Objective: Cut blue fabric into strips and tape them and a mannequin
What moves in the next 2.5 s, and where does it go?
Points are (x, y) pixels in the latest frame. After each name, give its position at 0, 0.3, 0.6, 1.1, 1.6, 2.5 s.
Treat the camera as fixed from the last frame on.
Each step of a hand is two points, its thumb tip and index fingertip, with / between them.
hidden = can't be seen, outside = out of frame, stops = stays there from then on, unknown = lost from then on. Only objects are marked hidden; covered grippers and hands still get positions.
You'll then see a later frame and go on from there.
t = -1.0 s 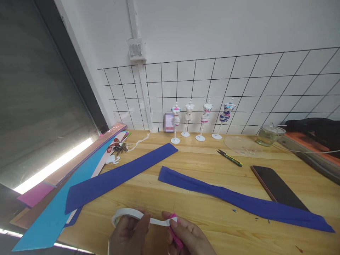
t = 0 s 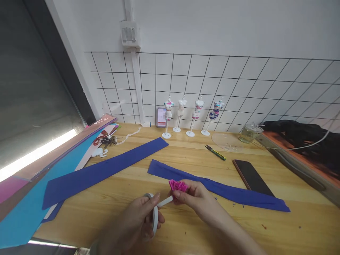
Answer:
white tape roll: (152, 214) (156, 212) (156, 208) (144, 197) (145, 199) (125, 194)
pink pleated fabric piece: (178, 186) (180, 183) (188, 188) (190, 200) (198, 210) (179, 223)
left hand: (159, 192)/(160, 213) (160, 190)/(162, 208) (162, 189)/(163, 206) (159, 185)/(155, 198) (157, 186)/(154, 202) (139, 184)/(135, 199)
right hand: (173, 191)/(174, 197) (178, 186)/(176, 191) (179, 191)/(182, 194) (177, 201)/(182, 201) (185, 210)/(185, 216) (162, 224)/(157, 225)

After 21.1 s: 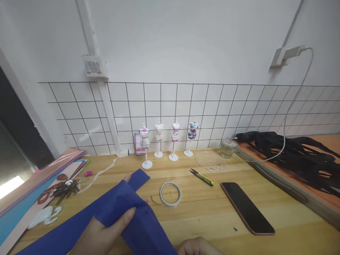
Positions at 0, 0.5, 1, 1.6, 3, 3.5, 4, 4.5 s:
wrinkled blue fabric strip: (146, 228) (142, 225) (146, 228) (142, 229) (144, 235) (145, 235) (148, 237) (148, 237)
yellow and black thread snips: (202, 178) (202, 178) (196, 176) (159, 215) hidden hidden hidden hidden
left hand: (133, 205)/(123, 178) (143, 203)/(145, 202) (146, 212)/(145, 207) (143, 212)/(144, 208) (144, 213)/(145, 209) (145, 212)/(147, 209) (148, 215)/(150, 213) (149, 215)/(151, 214)

